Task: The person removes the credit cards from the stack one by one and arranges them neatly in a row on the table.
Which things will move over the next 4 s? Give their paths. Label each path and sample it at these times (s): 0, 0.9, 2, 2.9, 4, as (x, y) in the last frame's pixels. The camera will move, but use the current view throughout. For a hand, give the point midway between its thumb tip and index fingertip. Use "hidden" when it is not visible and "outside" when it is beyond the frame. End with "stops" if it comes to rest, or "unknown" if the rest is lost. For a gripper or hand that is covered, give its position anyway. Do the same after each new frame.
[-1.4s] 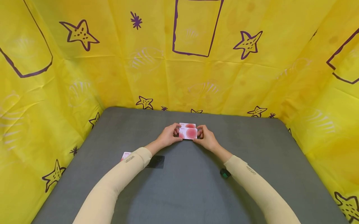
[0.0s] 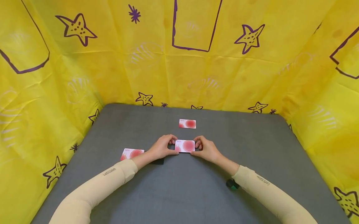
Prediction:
pink and white card: (185, 146) (179, 157) (175, 160) stops
left hand: (176, 148) (168, 159) (165, 161) (165, 161) (172, 152)
right hand: (191, 149) (185, 160) (182, 163) (182, 163) (185, 155)

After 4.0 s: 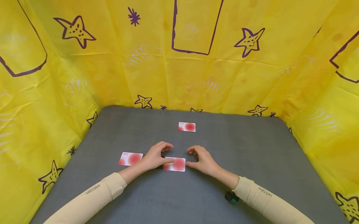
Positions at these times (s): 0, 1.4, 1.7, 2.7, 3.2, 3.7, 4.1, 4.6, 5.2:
left hand: (172, 156) (180, 140) (180, 137) (179, 129) stops
right hand: (185, 159) (191, 143) (192, 140) (193, 130) (192, 128) stops

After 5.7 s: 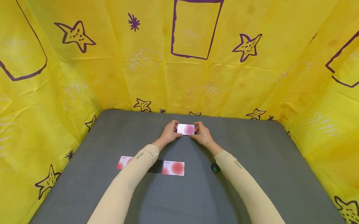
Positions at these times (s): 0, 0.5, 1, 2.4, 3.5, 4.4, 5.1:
pink and white card: (186, 129) (186, 130) (187, 132) (193, 147) (197, 161) (196, 169) (196, 169)
left hand: (179, 129) (178, 130) (179, 133) (183, 149) (188, 163) (186, 171) (186, 171)
right hand: (190, 131) (191, 131) (192, 134) (198, 150) (203, 164) (202, 173) (202, 172)

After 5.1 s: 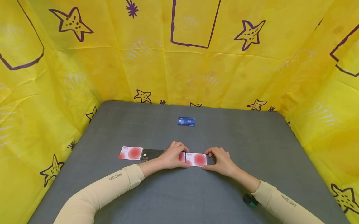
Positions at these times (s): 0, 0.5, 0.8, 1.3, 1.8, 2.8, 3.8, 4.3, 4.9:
left hand: (187, 161) (187, 161) (187, 160) (186, 155) (185, 148) (180, 134) (177, 124) (178, 122) (179, 122)
right hand: (202, 163) (202, 162) (199, 159) (198, 154) (195, 149) (191, 136) (191, 126) (191, 124) (191, 123)

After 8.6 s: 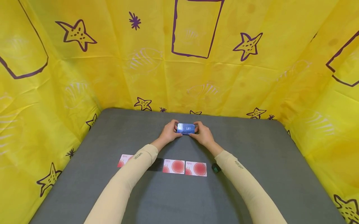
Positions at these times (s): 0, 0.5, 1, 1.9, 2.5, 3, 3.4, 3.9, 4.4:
blue VIP card: (186, 128) (186, 130) (188, 134) (192, 142) (195, 148) (200, 154) (204, 159) (209, 163) (217, 167)
left hand: (178, 130) (179, 131) (180, 135) (182, 143) (185, 150) (189, 156) (193, 161) (199, 165) (206, 167)
right hand: (190, 130) (191, 132) (193, 136) (197, 144) (200, 151) (205, 157) (209, 162) (214, 166) (222, 169)

